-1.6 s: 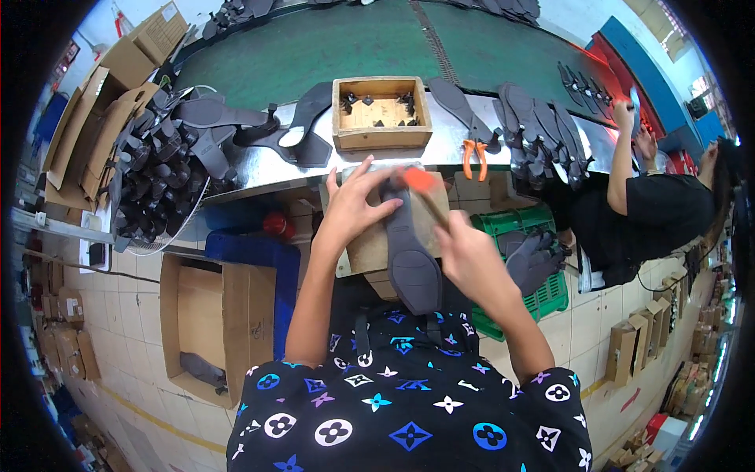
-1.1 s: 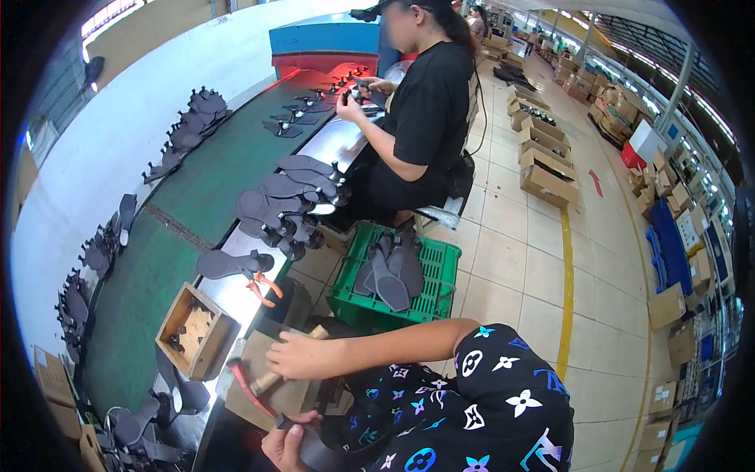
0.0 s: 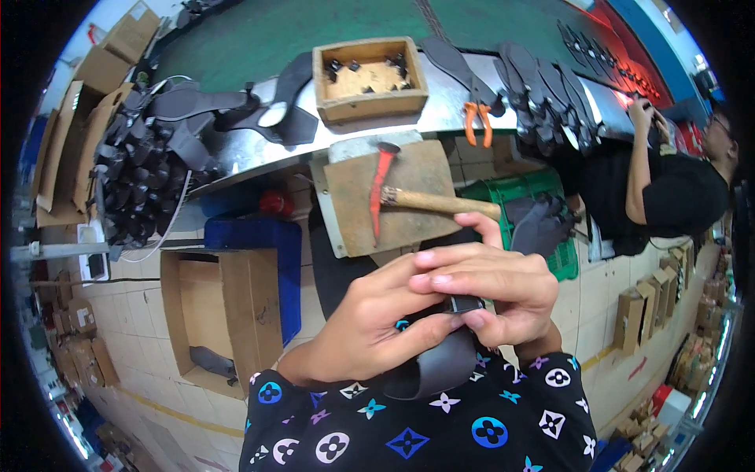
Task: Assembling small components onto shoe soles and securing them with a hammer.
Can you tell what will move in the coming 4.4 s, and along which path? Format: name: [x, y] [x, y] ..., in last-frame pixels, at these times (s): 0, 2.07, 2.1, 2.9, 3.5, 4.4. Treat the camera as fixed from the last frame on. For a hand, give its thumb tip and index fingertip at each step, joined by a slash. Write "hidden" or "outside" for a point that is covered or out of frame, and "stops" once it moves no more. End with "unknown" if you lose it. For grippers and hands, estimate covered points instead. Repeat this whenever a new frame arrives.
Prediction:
red-headed hammer with wooden handle: [415, 199] [544, 249] [547, 249] [473, 110] [416, 134] [423, 139]
black heeled shoe sole: [442, 358] [251, 110] stops
black heeled shoe sole: hidden [387, 218] [387, 218] [387, 218] [392, 230] [397, 232]
small black heel tip: hidden hidden hidden [423, 120] [387, 151] [387, 160]
left hand: [453, 324]/[464, 296] [383, 124]/[364, 102] [373, 103]/[363, 87] [409, 125]/[408, 119] [386, 168]/[381, 153] [387, 170]/[384, 156]
right hand: [464, 322]/[436, 286] [518, 246]/[518, 235] [522, 247]/[520, 234] [434, 135]/[432, 117] [402, 155]/[401, 141] [425, 176]/[429, 146]

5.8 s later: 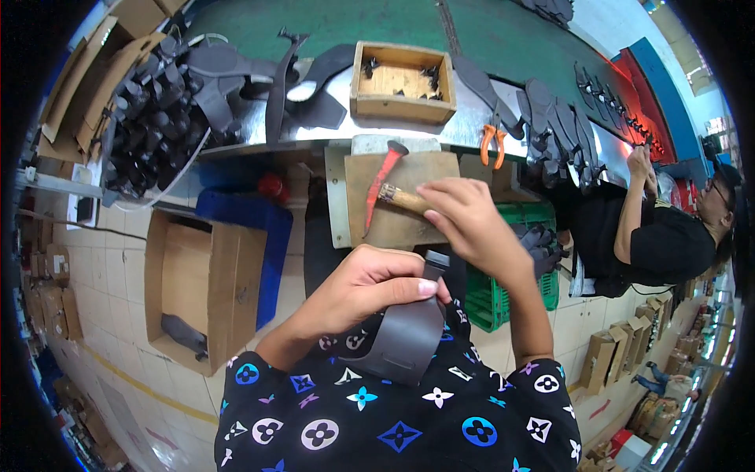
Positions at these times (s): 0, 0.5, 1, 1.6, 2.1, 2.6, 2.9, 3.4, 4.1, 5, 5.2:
red-headed hammer with wooden handle: [408, 202] [410, 209] [410, 209] [410, 209] [465, 240] [510, 253] [516, 222] [535, 160] [446, 138] [463, 192] [470, 183]
black heeled shoe sole: [407, 333] [395, 376] [338, 104] [317, 73] stops
black heeled shoe sole: hidden hidden hidden [545, 54] [413, 197] [430, 209] [430, 209] [430, 209] [400, 214] [405, 228] [403, 228]
small black heel tip: [436, 258] [460, 335] [223, 91] hidden hidden hidden hidden hidden hidden hidden hidden
small black heel tip: hidden hidden hidden hidden hidden hidden [401, 67] [477, 159] [422, 138] [412, 156] [408, 154]
left hand: [433, 286]/[443, 297] [434, 352]/[447, 360] [254, 93]/[257, 88] [428, 141]/[398, 59] [395, 168]/[376, 137] [362, 70]/[364, 67] [397, 69]/[390, 69] [467, 170]/[460, 163] [421, 153]/[415, 136] [407, 165]/[409, 151] [403, 167]/[407, 147]
right hand: [437, 226]/[428, 199] [456, 365]/[445, 314] [546, 155]/[553, 143] [537, 81]/[520, 67] [467, 257]/[479, 237] [493, 253]/[492, 250] [501, 218]/[497, 210] [480, 180]/[479, 152] [436, 148]/[438, 136] [462, 215]/[469, 184] [478, 218]/[487, 183]

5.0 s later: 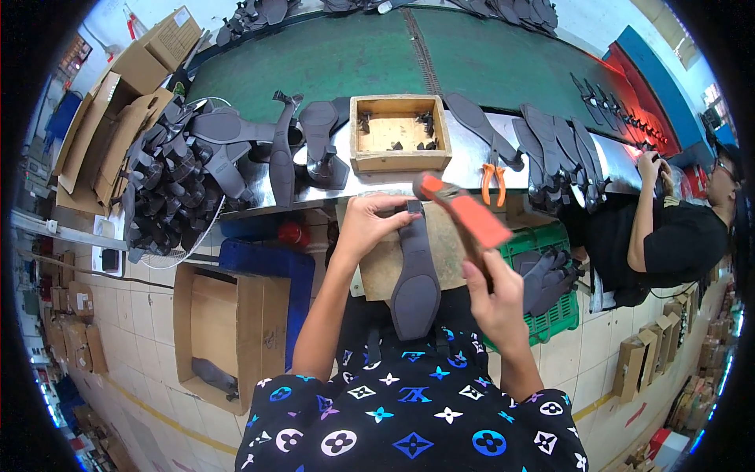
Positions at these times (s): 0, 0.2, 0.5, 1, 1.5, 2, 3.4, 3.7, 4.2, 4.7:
red-headed hammer with wooden handle: [468, 232] [473, 224] [459, 222] [497, 215] [438, 237] [438, 237] [438, 237] [436, 242] [535, 279] [533, 226]
black heeled shoe sole: [415, 275] [414, 274] [413, 268] [418, 281] [435, 384] [365, 223] [316, 127] stops
black heeled shoe sole: hidden hidden hidden hidden hidden hidden [384, 180] [400, 262] stops
small black heel tip: [414, 206] [411, 205] [410, 204] [413, 241] [450, 322] hidden hidden hidden hidden hidden
left hand: [411, 216]/[411, 202] [407, 218]/[409, 198] [412, 228]/[388, 169] [412, 257]/[415, 245] [449, 342]/[467, 341] [279, 174]/[298, 173] [365, 189]/[320, 144] [387, 211]/[361, 174] [387, 144]/[387, 136] [439, 160]/[426, 117]
right hand: [463, 263]/[467, 233] [476, 268]/[482, 232] [466, 260]/[472, 226] [481, 248]/[487, 220] [471, 319]/[423, 322] [503, 222]/[488, 208] [414, 257]/[430, 190] [457, 262]/[475, 250] [522, 275]/[513, 282] [514, 227]/[502, 212]

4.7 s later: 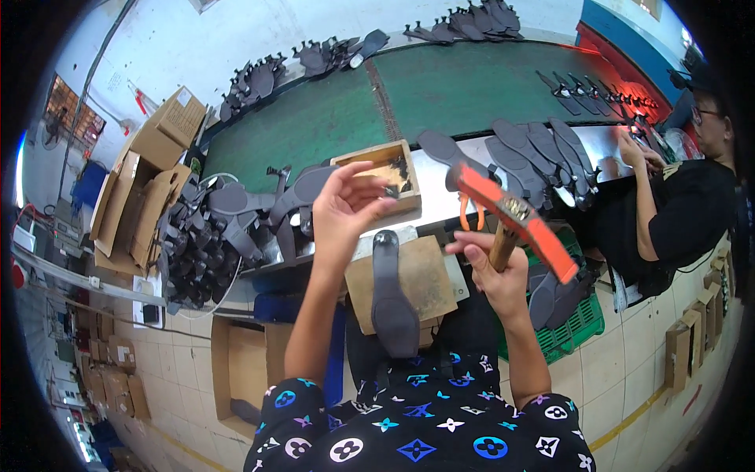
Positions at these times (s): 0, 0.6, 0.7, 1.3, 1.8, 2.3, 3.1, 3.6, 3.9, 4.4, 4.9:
red-headed hammer with wooden handle: [506, 240] [473, 216] [443, 204] [393, 241] [430, 255] [417, 256] [397, 284] stops
black heeled shoe sole: [392, 295] [392, 295] [390, 298] [405, 309] [406, 308] [406, 308] [399, 392] [401, 405] [394, 411] [405, 382] [273, 222]
small black heel tip: [390, 191] [380, 258] [373, 245] [372, 252] [371, 257] [370, 279] [368, 333] [382, 342] [383, 349] [377, 330] [270, 153]
left hand: [390, 203]/[372, 168] [387, 252]/[361, 214] [387, 248]/[376, 225] [388, 261]/[382, 246] [390, 262]/[388, 249] [394, 268]/[362, 215] [395, 353]/[416, 356] [405, 363]/[420, 385] [400, 371]/[415, 394] [411, 343]/[433, 337] [266, 221]/[261, 207]
right hand: [468, 248]/[459, 235] [408, 262]/[410, 250] [402, 249]/[404, 239] [393, 256]/[390, 242] [418, 295]/[420, 268] [421, 294]/[418, 267] [408, 306]/[399, 275] [407, 333]/[388, 351] [403, 335]/[387, 360] [402, 337]/[391, 328] [540, 148]/[548, 140]

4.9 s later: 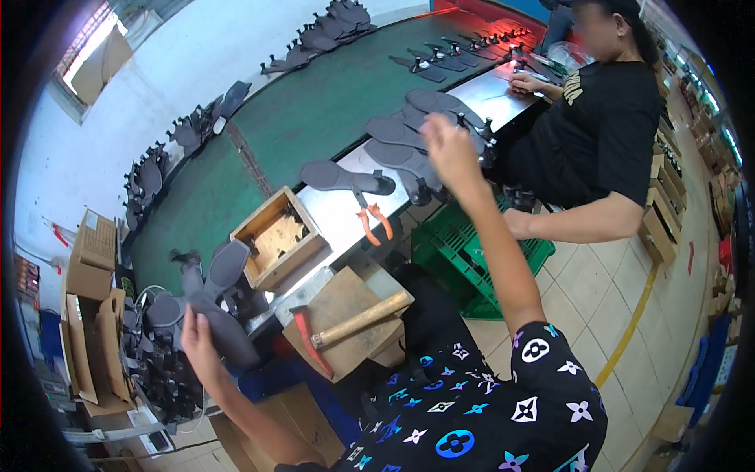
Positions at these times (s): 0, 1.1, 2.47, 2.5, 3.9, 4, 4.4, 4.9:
red-headed hammer with wooden handle: [344, 328] [430, 293] [355, 285] [350, 299] [310, 291] [321, 290] [331, 313] [332, 313]
black heeled shoe sole: hidden [340, 331] [305, 385] [305, 385] [352, 344] stops
small black heel tip: [176, 255] [166, 278] stops
small black heel tip: hidden hidden [309, 321] [313, 331] [317, 291] [317, 289] [316, 288] [327, 318]
left hand: [204, 315]/[195, 303] [320, 310]/[289, 295] [298, 334]/[289, 316] [302, 341]/[292, 324] [322, 298]/[313, 288] [320, 298]/[314, 286] [322, 299]/[310, 279] [331, 301]/[305, 274]
right hand: [423, 133]/[430, 121] [437, 310]/[453, 301] [334, 315]/[325, 294] [331, 328]/[322, 305] [326, 303]/[322, 288] [337, 313]/[334, 296] [351, 329]/[344, 305] [352, 326]/[342, 305]

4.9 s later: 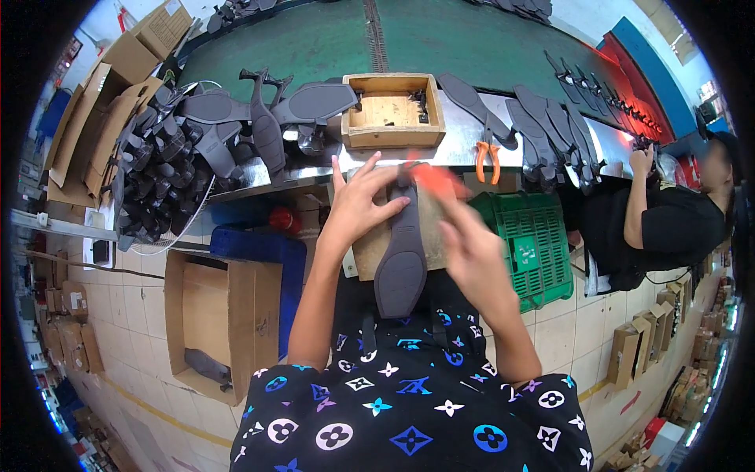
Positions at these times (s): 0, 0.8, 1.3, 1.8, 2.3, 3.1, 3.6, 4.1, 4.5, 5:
red-headed hammer with wooden handle: [448, 203] [411, 202] [411, 202] [411, 202] [416, 204] [609, 284] [576, 313] [565, 274] [578, 300] [578, 337]
black heeled shoe sole: [402, 250] [419, 359] [407, 391] [432, 338] [261, 77] [333, 52] [284, 71] [323, 35] [311, 52] [290, 86]
small black heel tip: [414, 208] [446, 299] [468, 344] hidden hidden hidden hidden hidden hidden hidden
left hand: [405, 199]/[396, 158] [447, 328]/[460, 335] [456, 369]/[454, 367] [431, 298]/[425, 292] [249, 133]/[203, 125] [354, 84]/[339, 70] [292, 91]/[269, 88] [260, 61]/[292, 33] [423, 81]/[425, 67] [564, 154]/[559, 152]
right hand: [448, 230]/[450, 204] [458, 319]/[428, 292] [475, 366]/[450, 331] [431, 279]/[408, 270] [443, 210]/[467, 172] [588, 283]/[576, 273] [560, 311]/[552, 311] [540, 278]/[535, 281] [554, 293]/[548, 294] [557, 324]/[550, 324]

